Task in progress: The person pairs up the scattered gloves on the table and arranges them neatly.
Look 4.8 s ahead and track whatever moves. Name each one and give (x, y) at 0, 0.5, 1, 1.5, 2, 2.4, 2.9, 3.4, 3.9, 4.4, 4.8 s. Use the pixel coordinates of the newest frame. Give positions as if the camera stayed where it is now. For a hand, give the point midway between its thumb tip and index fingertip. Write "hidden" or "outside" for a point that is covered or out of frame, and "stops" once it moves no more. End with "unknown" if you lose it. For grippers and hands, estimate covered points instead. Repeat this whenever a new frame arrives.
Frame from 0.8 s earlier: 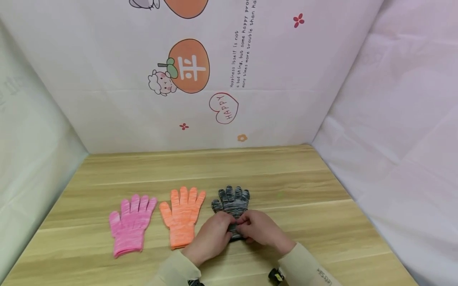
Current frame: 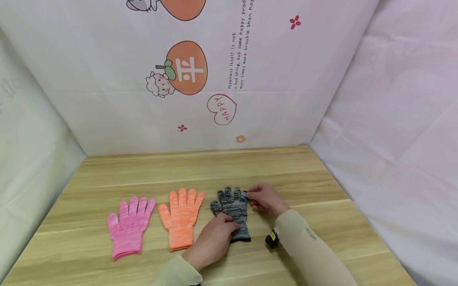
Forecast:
left hand: (240, 229) (242, 231) (242, 232) (242, 231) (242, 231) (242, 233) (242, 231) (240, 230) (233, 225) (221, 204) (220, 201)
right hand: (252, 194) (252, 194) (251, 195) (249, 197) (249, 200) (250, 200) (251, 198) (245, 216) (243, 222) stops

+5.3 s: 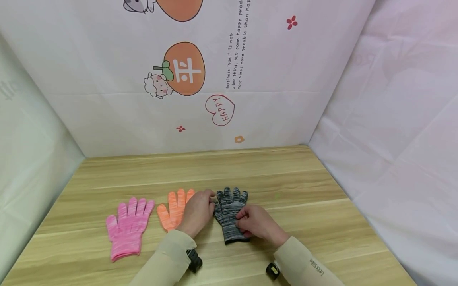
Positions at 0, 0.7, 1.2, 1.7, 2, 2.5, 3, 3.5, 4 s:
left hand: (219, 199) (216, 204) (219, 206) (220, 210) (219, 211) (220, 215) (221, 213) (220, 213) (214, 211)

